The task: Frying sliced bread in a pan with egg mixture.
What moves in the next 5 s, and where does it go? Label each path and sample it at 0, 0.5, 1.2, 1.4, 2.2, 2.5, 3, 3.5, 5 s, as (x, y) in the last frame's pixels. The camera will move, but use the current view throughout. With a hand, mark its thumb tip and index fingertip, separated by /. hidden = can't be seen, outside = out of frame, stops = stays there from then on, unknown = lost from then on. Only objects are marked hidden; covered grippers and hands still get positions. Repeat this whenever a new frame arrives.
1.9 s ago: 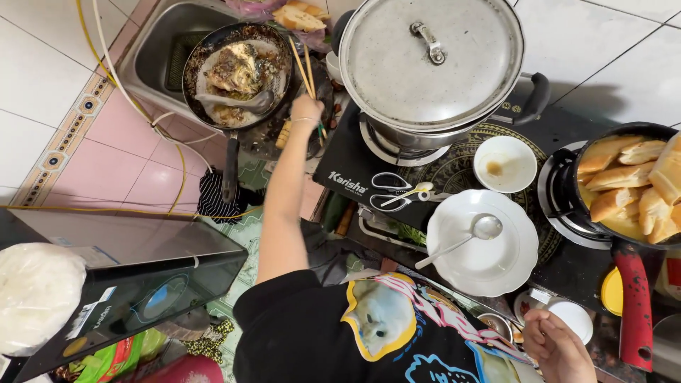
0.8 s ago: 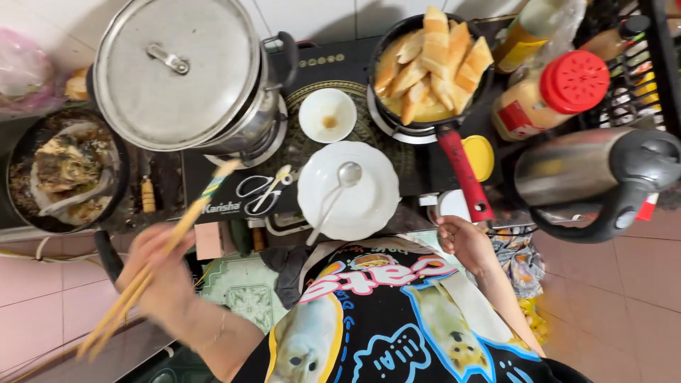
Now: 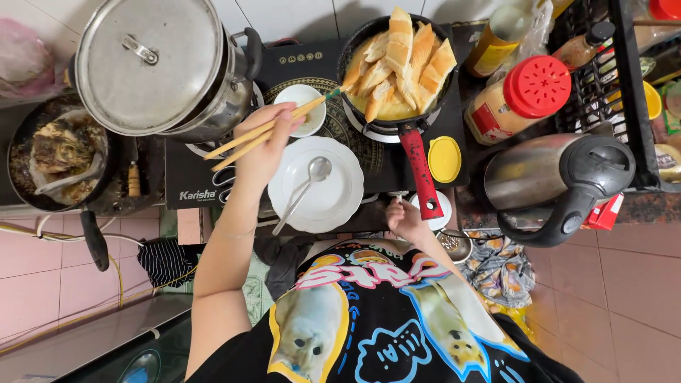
pair of wooden chopsticks: (272, 129) (336, 43) (323, 49) (306, 47) (363, 78) (364, 103) (383, 105) (395, 89) (384, 120)
egg-coated baguette slice: hidden (355, 71) (362, 69) (361, 65) (423, 41) (428, 45) (425, 53) (421, 55) (418, 72)
left hand: (288, 112)/(295, 105) (353, 43)/(350, 49) (336, 47)/(348, 41) (320, 44)/(334, 38) (386, 78)/(389, 70) (378, 96)/(379, 86) (397, 106)/(402, 92) (408, 88)/(403, 87) (401, 127)/(397, 112)
right hand: (401, 199)/(400, 202) (442, 173)/(412, 178) (435, 174)/(414, 180) (433, 175)/(412, 181) stops

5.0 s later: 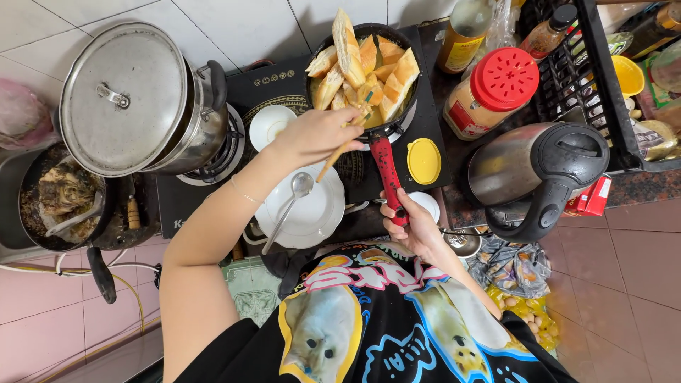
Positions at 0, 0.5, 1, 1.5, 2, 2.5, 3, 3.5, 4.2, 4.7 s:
pair of wooden chopsticks: (345, 140) (348, 122) (369, 146) (331, 104) (306, 95) (322, 120) (363, 123) (350, 111) (366, 120) (371, 102)
egg-coated baguette slice: (370, 91) (370, 96) (368, 95) (375, 76) (390, 71) (398, 80) (396, 75) (389, 72) (393, 76) (397, 80)
left hand: (362, 146)/(358, 131) (360, 120)/(364, 108) (365, 141)/(361, 137) (345, 110)/(344, 107) (305, 85)/(319, 85) (321, 106)/(334, 105) (377, 125)/(380, 112) (363, 105)/(363, 93) (377, 110)/(381, 102) (384, 103)/(382, 101)

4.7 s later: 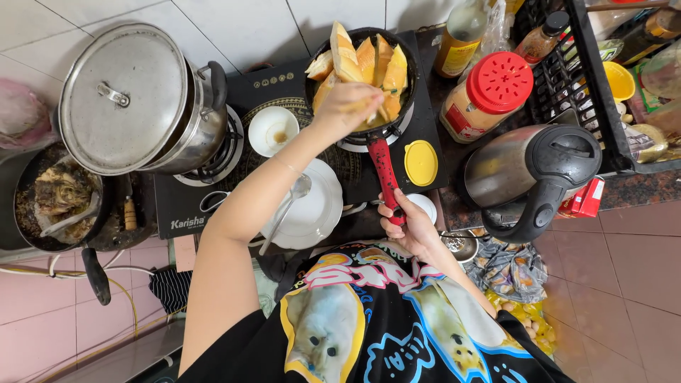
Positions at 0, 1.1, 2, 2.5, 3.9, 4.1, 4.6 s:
pair of wooden chopsticks: (367, 104) (363, 130) (357, 131) (336, 100) (276, 118) (269, 104) (275, 91)
egg-soaked baguette slice: hidden (329, 89) (329, 89) (329, 89) (345, 72) (338, 72) (321, 80)
egg-coated baguette slice: (393, 83) (378, 83) (377, 86) (377, 86) hidden hidden hidden
left hand: (381, 106)/(379, 104) (373, 123)/(372, 117) (368, 126)/(369, 119) (357, 95)/(358, 101) (292, 105)/(296, 96) (293, 87)/(296, 85) (288, 77)/(294, 73)

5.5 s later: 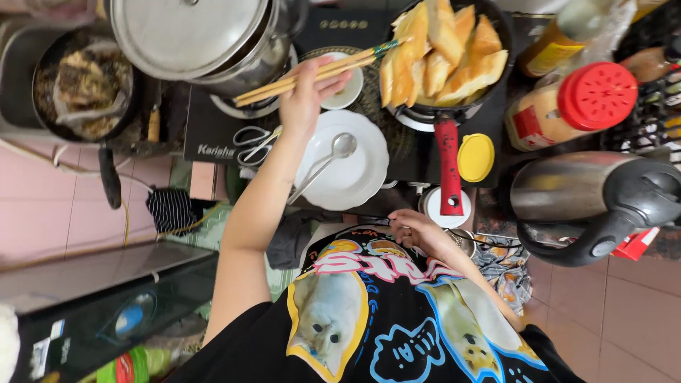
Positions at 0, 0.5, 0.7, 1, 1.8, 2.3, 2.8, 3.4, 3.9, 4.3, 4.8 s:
pair of wooden chopsticks: (317, 73) (319, 198) (295, 194) (306, 174) (251, 194) (211, 184) (211, 170) (174, 182) (453, 105) (464, 99) (466, 90)
metal spoon: (325, 165) (325, 165) (325, 165) (325, 165) (304, 160) (260, 135) (258, 132) stops
black frying pan with red handle: (449, 59) (449, 59) (449, 59) (449, 59) (449, 59) (449, 59) (449, 59) (449, 59) (448, 56) (459, 51) (464, 51)
egg-soaked baguette slice: (408, 55) (352, 149) (345, 158) (350, 160) (361, 167) stops
golden-crusted baguette slice: (473, 76) (473, 76) (473, 76) (473, 76) (473, 76) (473, 76) (473, 76) (473, 76) (483, 72) (480, 61) (489, 60)
left hand: (309, 62)/(329, 61) (330, 192)/(332, 180) (317, 189)/(315, 178) (307, 172)/(307, 166) (268, 198)/(274, 201) (225, 174)/(232, 178) (226, 159)/(232, 166) (196, 152)/(224, 151) (470, 102)/(472, 92) (476, 98)/(470, 94) (491, 87)/(486, 81)
right hand: (401, 217)/(392, 217) (361, 229)/(356, 230) (360, 233)/(355, 232) (370, 207)/(361, 211) (368, 200)/(370, 211) (370, 198)/(371, 210) (373, 200)/(373, 211) (432, 199)/(413, 203) (463, 178)/(437, 180) (466, 176)/(443, 181) (467, 177)/(445, 182)

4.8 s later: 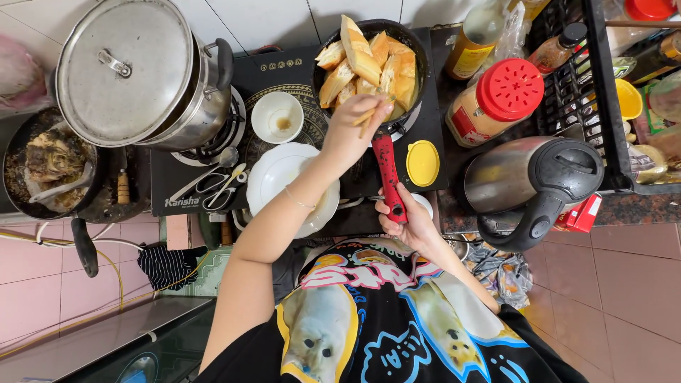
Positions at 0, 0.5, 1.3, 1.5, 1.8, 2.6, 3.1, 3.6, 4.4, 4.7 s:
pair of wooden chopsticks: (370, 113) (372, 115) (379, 100) (357, 92) (328, 96) (221, 184) (323, 65) (332, 78) (375, 97) (387, 99)
golden-crusted baguette slice: (398, 79) (400, 74) (403, 68) (400, 58) (386, 70) (282, 184) (294, 189) stops
long pale baguette slice: (360, 50) (360, 50) (360, 50) (360, 50) (360, 50) (360, 50) (361, 55) (381, 64) (392, 66) (388, 62)
left hand: (388, 107)/(386, 102) (380, 105)/(385, 83) (388, 92)/(392, 87) (365, 83)/(371, 78) (317, 88)/(333, 87) (235, 173)/(246, 169) (328, 54)/(333, 50) (346, 68)/(354, 63) (400, 97)/(392, 100) (403, 96)/(396, 102)

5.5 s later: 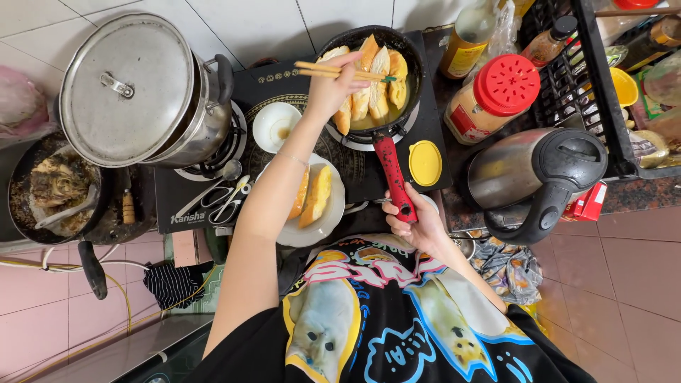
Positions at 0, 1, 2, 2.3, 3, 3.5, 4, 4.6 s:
pair of wooden chopsticks: (346, 72) (317, 98) (339, 128) (348, 136) (377, 122) (309, 76) (311, 75) (355, 81)
pointed crusty baguette slice: (362, 87) (360, 75) (362, 77) (363, 79) (362, 74) (361, 81) (371, 68) (375, 68)
left hand: (353, 63)/(361, 52) (339, 92)/(341, 90) (356, 115)/(357, 110) (356, 127)/(357, 126) (392, 116)/(378, 110) (317, 64)/(320, 41) (327, 67)/(331, 69) (366, 81)/(368, 82)

